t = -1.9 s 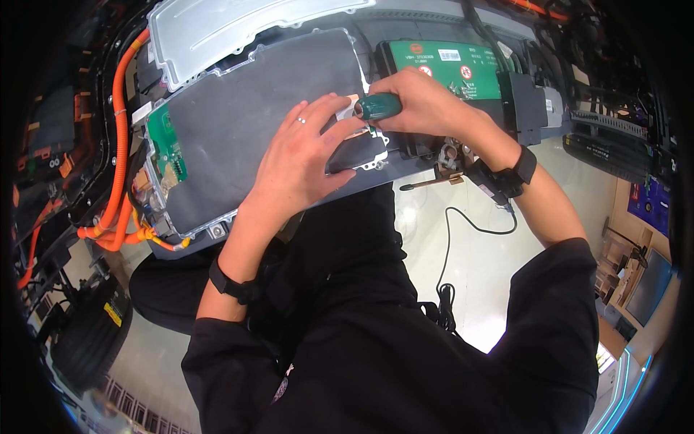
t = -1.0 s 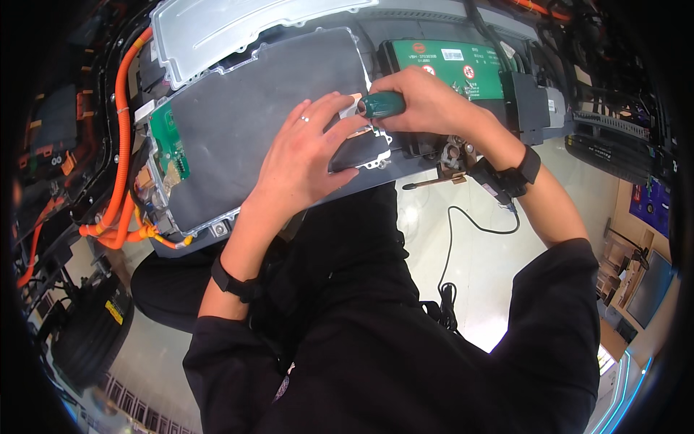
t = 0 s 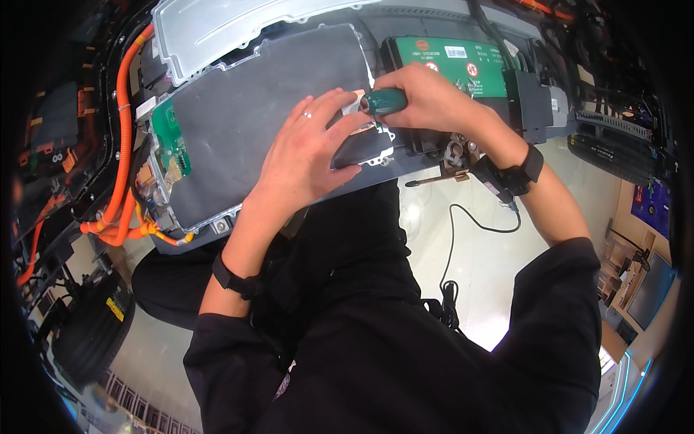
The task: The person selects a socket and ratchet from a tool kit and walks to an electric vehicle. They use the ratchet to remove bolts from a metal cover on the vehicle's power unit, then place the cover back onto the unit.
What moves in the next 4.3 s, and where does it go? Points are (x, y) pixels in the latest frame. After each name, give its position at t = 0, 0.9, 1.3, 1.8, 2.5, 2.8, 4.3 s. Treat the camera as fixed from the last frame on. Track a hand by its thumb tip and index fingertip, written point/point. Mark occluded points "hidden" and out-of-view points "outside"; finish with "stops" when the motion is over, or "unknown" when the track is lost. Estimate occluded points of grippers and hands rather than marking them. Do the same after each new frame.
green-handled screwdriver: (383, 103) (541, 73) (570, 88) (574, 101) (562, 226) (554, 241) (375, 321)
right hand: (383, 119)/(380, 105) (545, 52)/(541, 61) (600, 76)/(591, 82) (607, 94)/(597, 96) (537, 224)/(548, 222) (528, 250)/(535, 244) (378, 361)/(375, 340)

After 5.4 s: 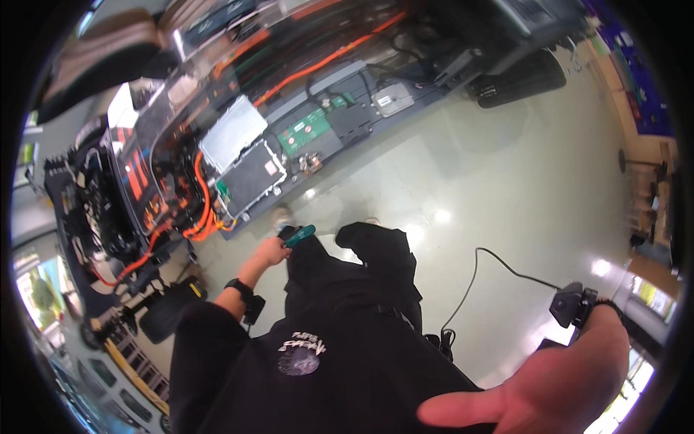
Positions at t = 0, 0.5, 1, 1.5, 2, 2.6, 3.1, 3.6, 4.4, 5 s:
green-handled screwdriver: (295, 239) (462, 166) (602, 183) (604, 159) (650, 172) (655, 126) (647, 97) (636, 75) stops
left hand: (285, 252)/(281, 255) (463, 177)/(451, 169) (603, 183)/(597, 176) (605, 161)/(600, 157) (651, 171)/(649, 169) (655, 128)/(653, 126) (648, 99)/(646, 98) (637, 78)/(635, 76) stops
right hand: (425, 429)/outside (584, 273)/(583, 267) (569, 277)/(565, 279) (643, 220)/(641, 221) (658, 179)/(655, 176) (657, 128)/(656, 127) unknown

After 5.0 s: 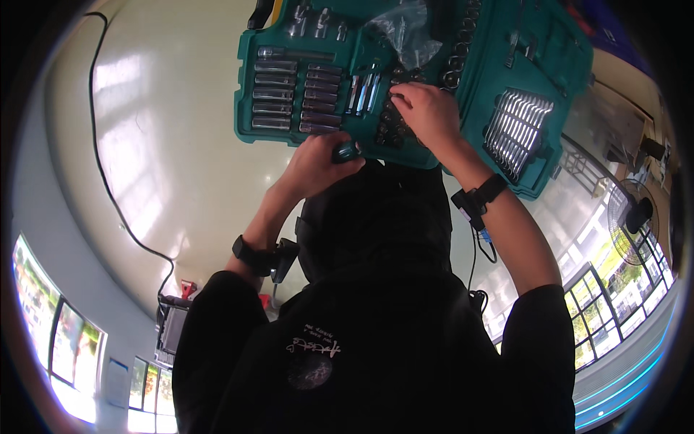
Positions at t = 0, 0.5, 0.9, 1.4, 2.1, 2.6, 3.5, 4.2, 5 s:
green-handled screwdriver: (346, 153) (350, 138) (373, 122) (326, 150) (441, 204) (414, 187) (387, 153) (396, 157) (396, 126)
small chrome socket: hidden hidden (439, 120) (433, 138) (447, 169) (441, 127) (427, 62) (425, 59) (450, 133)
left hand: (358, 164)/(348, 147) (366, 146)/(355, 136) (382, 138)/(381, 103) (379, 158)/(389, 121) (440, 249)/(442, 245) (423, 188)/(419, 183) (392, 154)/(391, 167) (411, 152)/(400, 168) (437, 146)/(436, 116)
right hand: (395, 101)/(395, 90) (393, 100)/(395, 95) (435, 129)/(435, 113) (433, 160)/(435, 141) (445, 174)/(430, 173) (444, 174)/(432, 159) (433, 71)/(431, 58) (427, 62)/(433, 59) (472, 134)/(469, 129)

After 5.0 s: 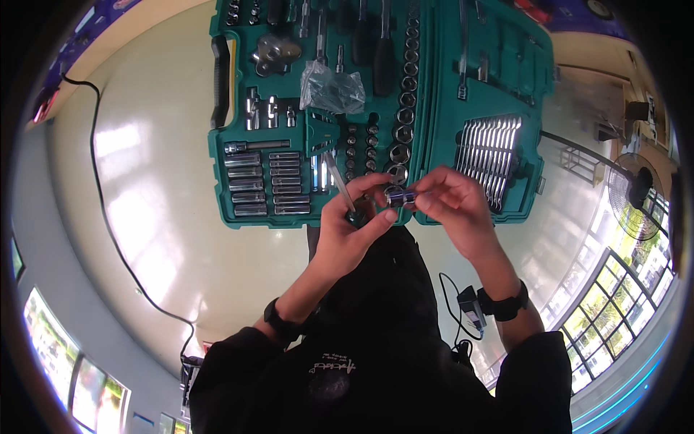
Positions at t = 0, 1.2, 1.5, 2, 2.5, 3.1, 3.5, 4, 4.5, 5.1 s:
green-handled screwdriver: (348, 202) (263, 202) (277, 192) (203, 222) (155, 222) (164, 201) (173, 205) (179, 211) (139, 198) (154, 192)
small chrome socket: (399, 197) (280, 190) (298, 196) (227, 203) (168, 209) (181, 191) (192, 192) (196, 199) (162, 183) (188, 189)
chrome extension bar: hidden outside outside outside outside outside outside outside outside (197, 192)
left hand: (390, 213)/(385, 183) (278, 198)/(285, 183) (295, 205)/(296, 188) (223, 208)/(236, 190) (167, 212)/(176, 198) (178, 196)/(186, 182) (190, 200)/(198, 183) (196, 206)/(203, 185) (151, 190)/(166, 175) (177, 191)/(197, 175)

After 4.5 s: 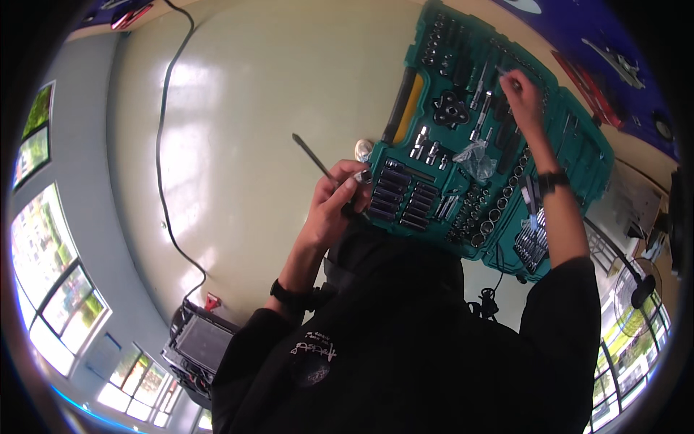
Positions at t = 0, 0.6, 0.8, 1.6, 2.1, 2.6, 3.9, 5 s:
green-handled screwdriver: (329, 176) (363, 184) (366, 189) (359, 198) (388, 192) (401, 208) (338, 202) (437, 416)
small chrome socket: (363, 177) (401, 199) (403, 201) (403, 222) (423, 219) (429, 229) (353, 204) (428, 423)
chrome extension bar: (505, 75) (442, 217) (461, 225) (436, 245) (450, 240) (446, 249) (379, 194) (422, 425)
ratchet with dark handle: hidden hidden hidden hidden hidden hidden (518, 120) outside
left hand: (352, 178)/(365, 171) (396, 197)/(409, 191) (394, 197)/(413, 192) (400, 223)/(408, 213) (424, 221)/(430, 213) (419, 221)/(435, 221) (344, 203)/(353, 190) (430, 418)/(431, 416)
right hand: (501, 80)/(503, 83) (437, 229)/(439, 212) (451, 238)/(453, 216) (437, 259)/(445, 245) (449, 259)/(454, 240) (444, 273)/(461, 271) (516, 111)/(514, 124) outside/(427, 425)

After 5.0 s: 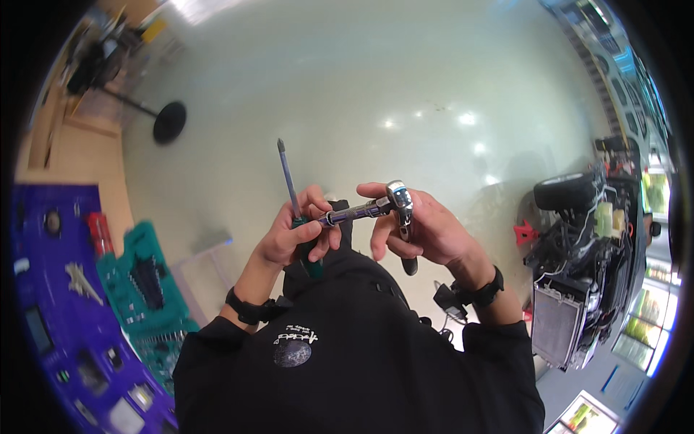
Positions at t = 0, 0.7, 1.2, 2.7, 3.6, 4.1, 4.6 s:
green-handled screwdriver: (297, 214) (547, 47) (580, 57) (618, 100) (629, 123) (628, 134) (620, 148)
small chrome socket: (326, 220) (558, 62) (587, 62) (622, 103) (631, 126) (631, 135) (623, 150)
chrome extension bar: (357, 213) (571, 73) (593, 70) (623, 106) (632, 130) (631, 136) (623, 148)
ratchet with dark handle: (404, 225) (582, 89) (601, 80) (628, 109) (635, 133) (635, 138) (624, 147)
left hand: (316, 223)/(325, 206) (558, 58)/(559, 61) (585, 60)/(585, 65) (620, 102)/(620, 106) (629, 126)/(629, 128) (628, 134)/(628, 137) (621, 148)/(619, 151)
right hand: (413, 184)/(356, 186) (592, 91)/(571, 76) (607, 82)/(595, 73) (630, 109)/(624, 105) (636, 133)/(633, 130) (635, 137)/(633, 137) (625, 145)/(622, 149)

